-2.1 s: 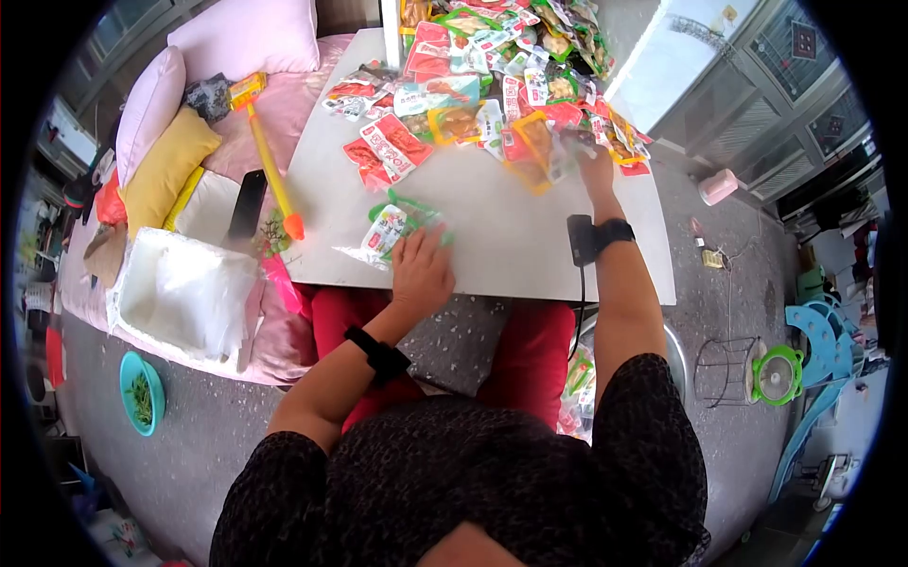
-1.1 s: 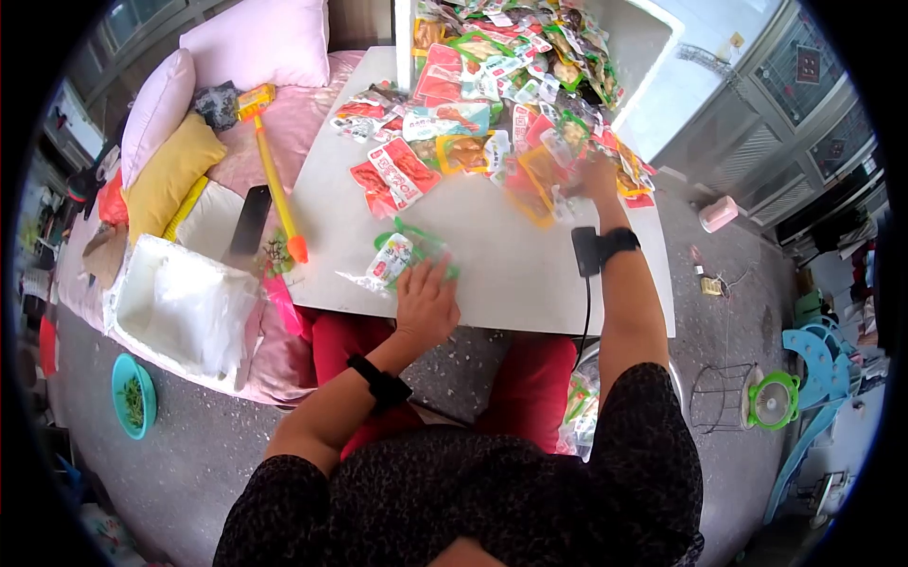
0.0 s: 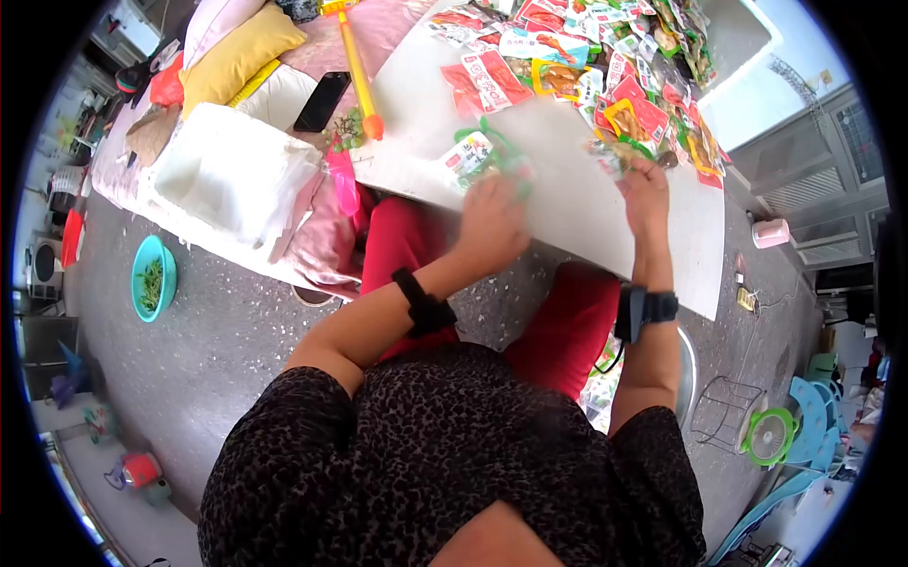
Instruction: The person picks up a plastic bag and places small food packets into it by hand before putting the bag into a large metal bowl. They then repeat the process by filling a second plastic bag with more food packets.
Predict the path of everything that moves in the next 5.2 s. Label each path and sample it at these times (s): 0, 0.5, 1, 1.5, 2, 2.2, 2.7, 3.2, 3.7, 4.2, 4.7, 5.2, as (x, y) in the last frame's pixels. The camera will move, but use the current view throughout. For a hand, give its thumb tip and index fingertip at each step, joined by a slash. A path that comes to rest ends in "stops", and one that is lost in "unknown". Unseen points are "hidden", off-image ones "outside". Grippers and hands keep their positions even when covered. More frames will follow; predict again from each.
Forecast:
clear plastic bag with green packets: (482, 160) (482, 160) (482, 160) (487, 164) (500, 182) (499, 183) (497, 182) (496, 180) (537, 175) (526, 287) (678, 359) (620, 389)
green and white food packet: (616, 155) (558, 247) (564, 277) (577, 243) (543, 217) (512, 202) (503, 201) (498, 196) hidden hidden hidden hidden
left hand: (524, 226)/(526, 202) (533, 228)/(540, 213) (537, 234)/(541, 223) (520, 211)/(518, 203) (537, 236)/(538, 228) (537, 243)/(541, 235) (538, 249)/(540, 244) (518, 262)/(528, 247) (523, 186)/(529, 177) (561, 264)/(565, 261) (499, 273)/(500, 274) (465, 277)/(465, 278)
right hand: (627, 168)/(627, 161) (578, 264)/(590, 246) (596, 257)/(586, 250) (602, 236)/(596, 232) (567, 217)/(565, 214) (552, 229)/(551, 226) (545, 221)/(544, 206) (569, 213)/(579, 196) (615, 191)/(610, 188) (584, 329)/(595, 307) (700, 381)/(699, 378) (641, 409)/(641, 408)

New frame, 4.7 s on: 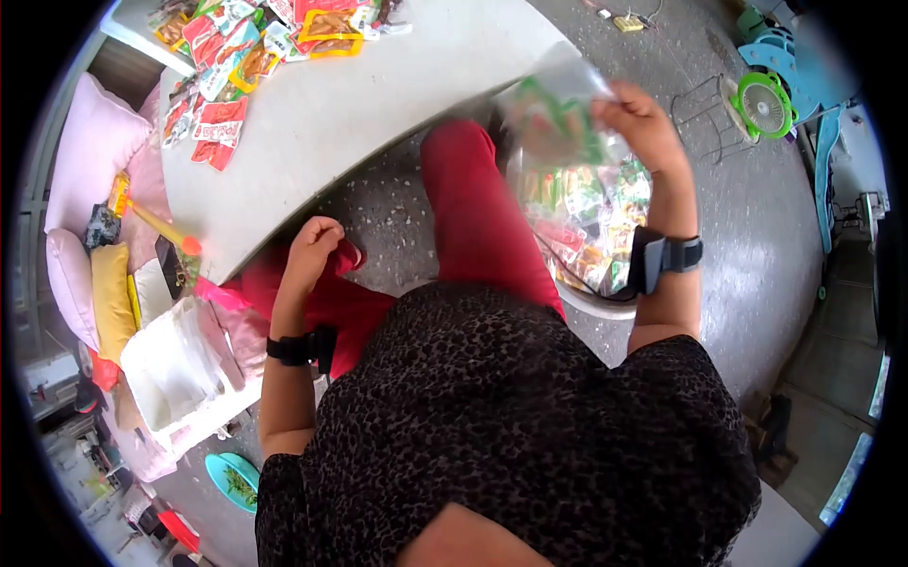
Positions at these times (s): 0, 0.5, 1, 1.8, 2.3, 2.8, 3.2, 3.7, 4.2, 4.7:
clear plastic bag with green packets: (556, 116) (579, 190) (575, 195) hidden hidden hidden hidden hidden hidden hidden
clear plastic bag: hidden hidden hidden hidden hidden (199, 355) (184, 354) (283, 231) (274, 181) (267, 162)
left hand: (336, 232)/(340, 230) (344, 255)/(347, 255) (343, 255)/(344, 254) (166, 353)/(162, 351) (182, 366)/(186, 369) (181, 363)/(184, 362) (160, 350)/(165, 349) (295, 282)/(288, 276) (269, 256)/(265, 252) (264, 181)/(267, 186)
right hand: (592, 110)/(588, 109) (614, 188)/(614, 187) (609, 231)/(610, 232) (427, 121)/(424, 100) (433, 121)/(428, 103) (436, 115)/(431, 100) (418, 112)/(413, 99) (342, 115)/(324, 154) (316, 127)/(321, 144) (283, 193)/(290, 192)

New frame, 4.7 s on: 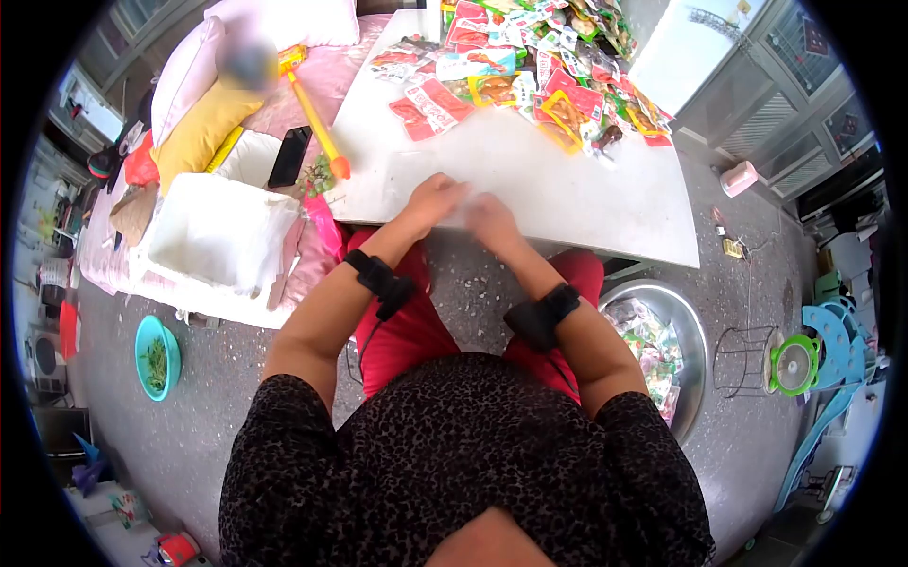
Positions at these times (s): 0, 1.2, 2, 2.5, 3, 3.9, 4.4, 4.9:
clear plastic bag: (475, 177) (470, 166) (468, 171) (437, 157) (404, 170) (441, 180) (455, 183) (438, 181)
red food packet with white label: (438, 105) (438, 105) (438, 105) (438, 105) (434, 103) (527, 189) (476, 177) (434, 159)
left hand: (463, 188)/(456, 192) (473, 189)/(473, 193) (453, 176)/(454, 183) (446, 184)/(443, 177) (446, 185)/(442, 178) (483, 187)/(479, 185) (509, 193)/(512, 182) (479, 166)/(474, 162)
right hand: (469, 211)/(471, 213) (478, 181)/(474, 189) (484, 182)/(482, 185) (479, 151)/(478, 149) (454, 130)/(458, 121) (560, 195)/(557, 193) (515, 190)/(517, 193) (518, 186)/(516, 178)

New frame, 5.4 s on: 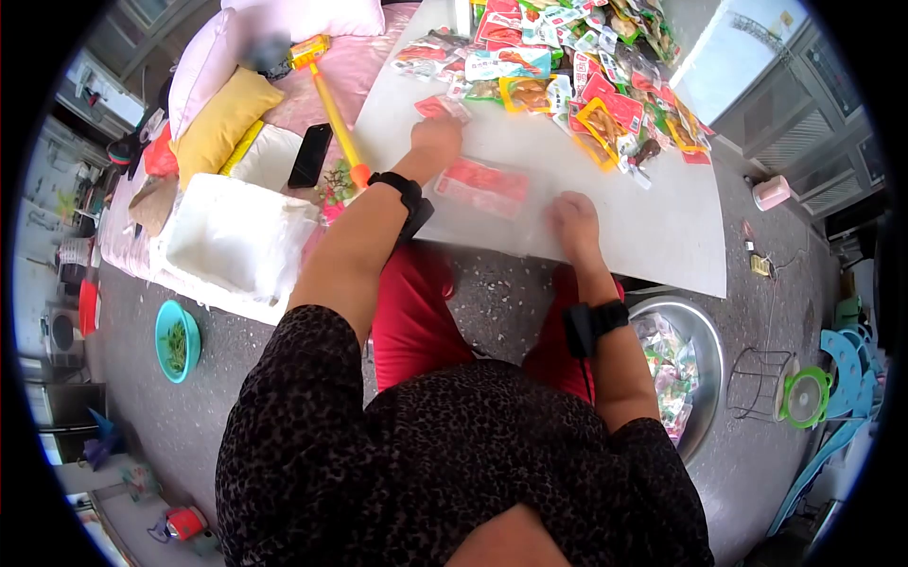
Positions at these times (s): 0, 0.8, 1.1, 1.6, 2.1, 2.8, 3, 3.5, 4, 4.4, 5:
red food packet with white label: (441, 111) (557, 187) (591, 223) (576, 228) (574, 232) (478, 214) (461, 216) (449, 206) (448, 203) (448, 203) (456, 212)
red food packet with white label: (614, 103) (614, 103) (614, 103) (614, 103) (614, 103) (614, 103) (614, 103) (614, 103) (603, 92) (630, 83) (595, 216)
left hand: (450, 135)/(450, 126) (569, 249)/(562, 232) (529, 233)/(514, 215) (529, 228)/(518, 219) (527, 227)/(521, 226) (531, 241)/(528, 238) (536, 242)/(534, 232) (524, 228)/(523, 200) (520, 225)/(518, 198) (520, 226)/(518, 200) (533, 242)/(528, 218)
right hand: (562, 201)/(559, 195) (588, 213)/(584, 203) (616, 233)/(611, 223) (603, 233)/(596, 224) (603, 237)/(595, 227) (541, 223)/(536, 224) (535, 223)/(528, 219) (637, 147)/(637, 141) (615, 117)/(626, 99) (647, 102)/(648, 101) (621, 213)/(618, 210)

